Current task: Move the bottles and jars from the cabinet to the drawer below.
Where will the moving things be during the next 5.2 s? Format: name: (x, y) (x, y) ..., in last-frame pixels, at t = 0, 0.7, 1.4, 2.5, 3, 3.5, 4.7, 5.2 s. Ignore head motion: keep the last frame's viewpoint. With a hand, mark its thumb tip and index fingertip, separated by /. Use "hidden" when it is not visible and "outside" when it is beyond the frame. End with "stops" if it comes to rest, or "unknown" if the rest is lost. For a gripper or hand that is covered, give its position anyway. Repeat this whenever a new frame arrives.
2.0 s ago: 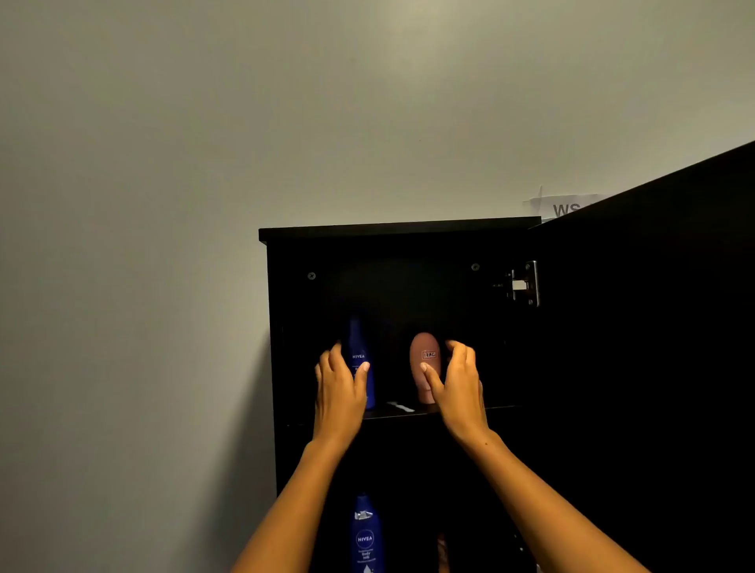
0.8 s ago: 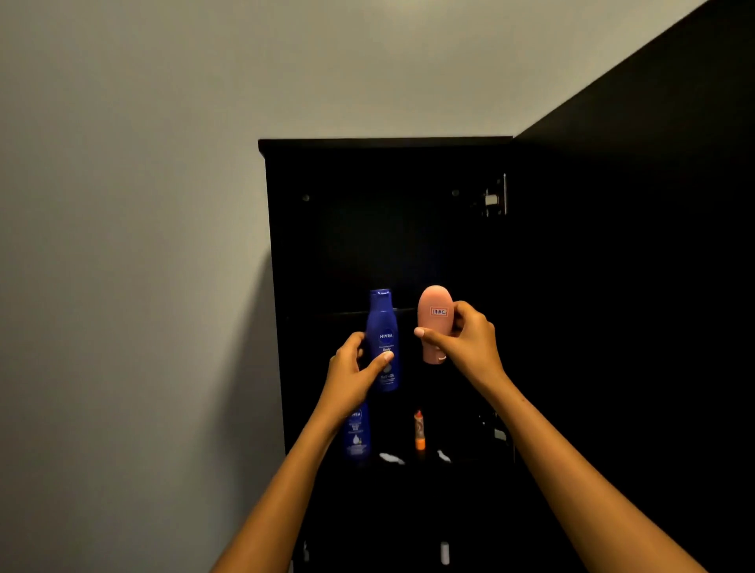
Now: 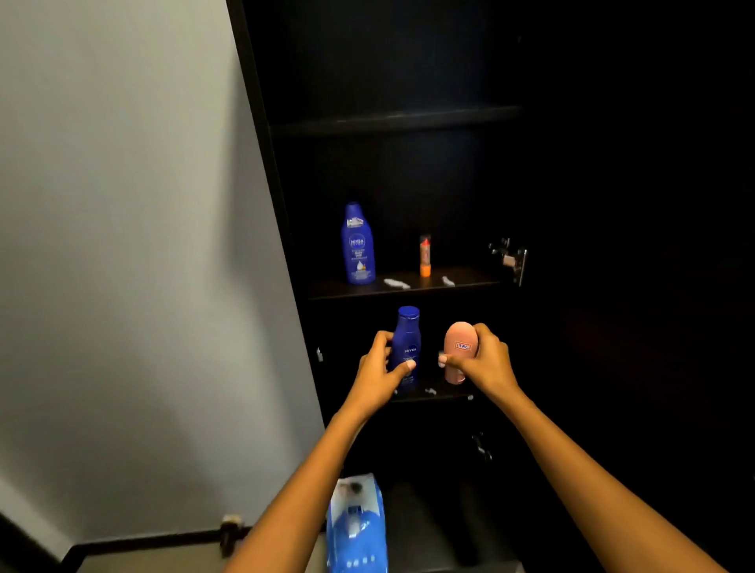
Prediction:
small blue Nivea lotion bottle: (406, 346) (398, 447) (407, 462) (404, 468) stops
pink cream bottle: (460, 350) (436, 455) (436, 468) stops
large blue Nivea body milk bottle: (357, 246) (357, 246) (357, 246) (357, 246) (357, 246) (357, 246) (402, 382) (395, 435)
orange lip balm tube: (425, 256) (425, 256) (425, 256) (425, 256) (425, 256) (425, 256) (458, 404) (443, 486)
left hand: (414, 365)/(403, 345) (406, 464)/(398, 442) (412, 470)/(404, 461) (391, 433)/(380, 421) (371, 294)/(362, 282) (360, 245)/(339, 229) (408, 395)/(396, 374) (401, 444)/(389, 426)
right hand: (439, 358)/(464, 337) (428, 468)/(435, 450) (432, 476)/(436, 460) (461, 423)/(455, 409) (429, 306)/(419, 297) (414, 248)/(428, 230) (445, 416)/(450, 401) (438, 492)/(443, 482)

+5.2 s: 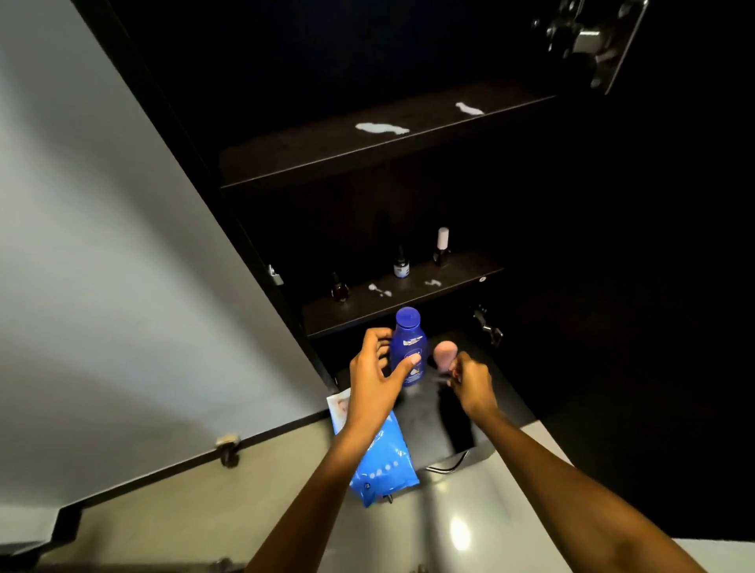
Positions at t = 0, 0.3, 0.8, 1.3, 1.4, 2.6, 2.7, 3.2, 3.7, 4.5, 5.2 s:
large blue Nivea body milk bottle: (408, 348) (407, 354) (414, 374) (424, 393) stops
dark red nail polish bottle: (339, 288) (339, 288) (339, 288) (339, 288) (339, 288) (339, 288) (339, 288) (336, 285) (334, 282) (394, 354) (393, 411)
black-capped nail polish with white label: (401, 265) (401, 265) (401, 265) (401, 265) (401, 265) (401, 265) (401, 265) (401, 265) (401, 265) (463, 379) (459, 411)
left hand: (419, 358)/(396, 338) (414, 364)/(395, 343) (418, 386)/(405, 362) (427, 404)/(420, 381) (425, 407)/(419, 382) (377, 317)/(376, 306) (372, 312)/(373, 300) (344, 275)/(331, 261) (345, 280)/(340, 266) (405, 359)/(405, 347) (405, 414)/(406, 407)
right hand: (453, 382)/(456, 370) (453, 381)/(451, 375) (448, 393)/(458, 372) (463, 380)/(469, 371) (464, 380)/(467, 371) (439, 288)/(434, 283) (435, 283)/(431, 278) (426, 256)/(422, 248) (400, 261)/(406, 238) (466, 390)/(460, 370) (463, 409)/(461, 383)

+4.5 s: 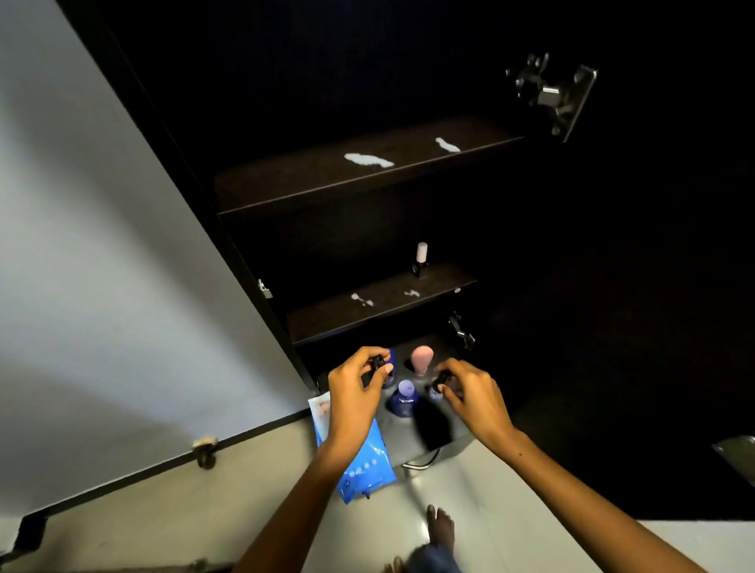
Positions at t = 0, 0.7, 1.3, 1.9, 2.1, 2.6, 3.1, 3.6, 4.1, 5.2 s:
dark red nail polish bottle: (376, 364) (374, 417) (373, 395) (378, 399) stops
black-capped nail polish with white label: (439, 384) (435, 412) stops
white-capped dark nail polish: (420, 259) (420, 259) (420, 259) (420, 259) (420, 259) (420, 259) (420, 259) (420, 259) (417, 260) (448, 392)
left hand: (387, 369)/(387, 357) (386, 419)/(387, 413) (385, 394)/(382, 394) (382, 399)/(386, 396) (383, 397)/(385, 401) (382, 400)/(386, 393) (379, 355)/(382, 352) (406, 313)/(408, 307) (405, 316)/(408, 310) (431, 357)/(411, 314)
right hand: (442, 396)/(437, 377) (438, 412)/(437, 387) (452, 391)/(446, 385) (445, 381)/(438, 381) (444, 379)/(438, 377) (446, 374)/(442, 370) (447, 340)/(442, 334) (429, 270)/(436, 251) (417, 259)/(415, 247) (452, 398)/(450, 398)

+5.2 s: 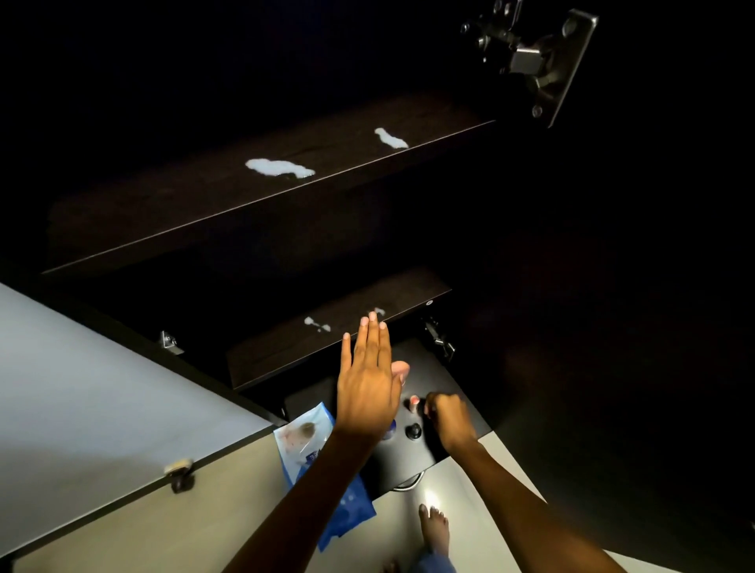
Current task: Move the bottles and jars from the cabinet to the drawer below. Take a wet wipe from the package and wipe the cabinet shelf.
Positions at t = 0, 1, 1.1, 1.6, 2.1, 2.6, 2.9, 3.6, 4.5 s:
left hand: (402, 384)/(377, 335) (377, 417)/(363, 377) (352, 447)/(346, 416) (318, 548)/(307, 507) (298, 491)/(301, 468) (306, 499)/(303, 471) (304, 508)/(295, 466) (308, 504)/(295, 465) (317, 513)/(299, 466)
right hand: (433, 418)/(430, 419) (399, 413)/(393, 396) (369, 422)/(363, 411) (319, 460)/(317, 461) (314, 466)/(309, 457) (317, 463)/(317, 454) (306, 473)/(310, 465) (314, 463)/(312, 453) (320, 462)/(321, 469)

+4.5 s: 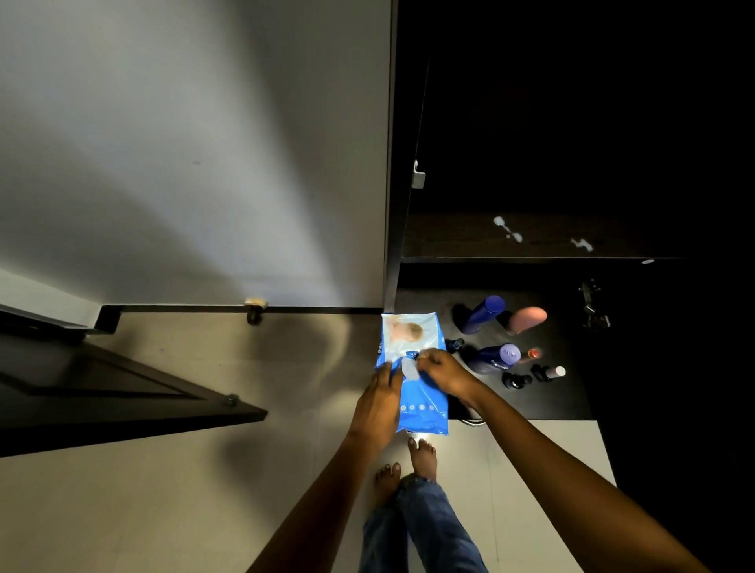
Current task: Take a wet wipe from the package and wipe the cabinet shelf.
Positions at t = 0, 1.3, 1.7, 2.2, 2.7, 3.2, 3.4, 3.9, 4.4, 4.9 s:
white wet wipe: (409, 369) (416, 368) (420, 353) (450, 359) (557, 367) hidden hidden hidden hidden hidden
left hand: (401, 404)/(398, 357) (407, 400)/(400, 361) (393, 374)/(398, 355) (427, 339)/(430, 337) (547, 320)/(549, 331) unknown
right hand: (417, 363)/(420, 370) (425, 353)/(419, 356) (439, 324)/(437, 333) (473, 350)/(479, 336) (593, 359)/(589, 345) unknown

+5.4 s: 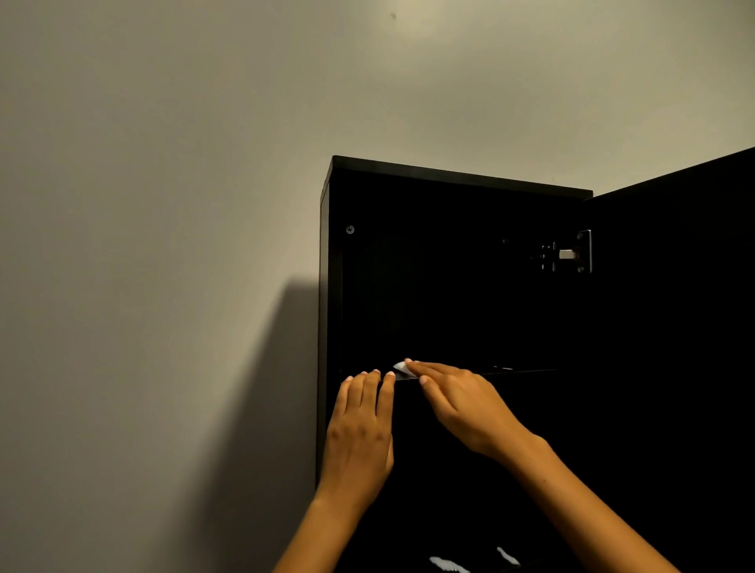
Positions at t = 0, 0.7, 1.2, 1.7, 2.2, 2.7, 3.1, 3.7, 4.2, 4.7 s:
white wet wipe: (403, 369) (423, 370) (426, 369) (429, 368) (455, 363) (476, 358) (381, 368) (459, 358) (441, 358) (507, 359)
left hand: (386, 428)/(387, 377) (379, 440)/(387, 384) (383, 436)/(389, 389) (388, 431)/(395, 390) (391, 431)/(400, 393) (390, 437)/(400, 398) (390, 433)/(403, 397) (384, 425)/(397, 396) stops
right hand: (417, 372)/(401, 355) (416, 356)/(415, 364) (455, 342)/(458, 376) (443, 375)/(441, 359) (421, 362)/(422, 364) (459, 358)/(461, 358) (386, 346)/(376, 367) (464, 343)/(466, 360) (440, 354)/(445, 365) (471, 358)/(504, 390)

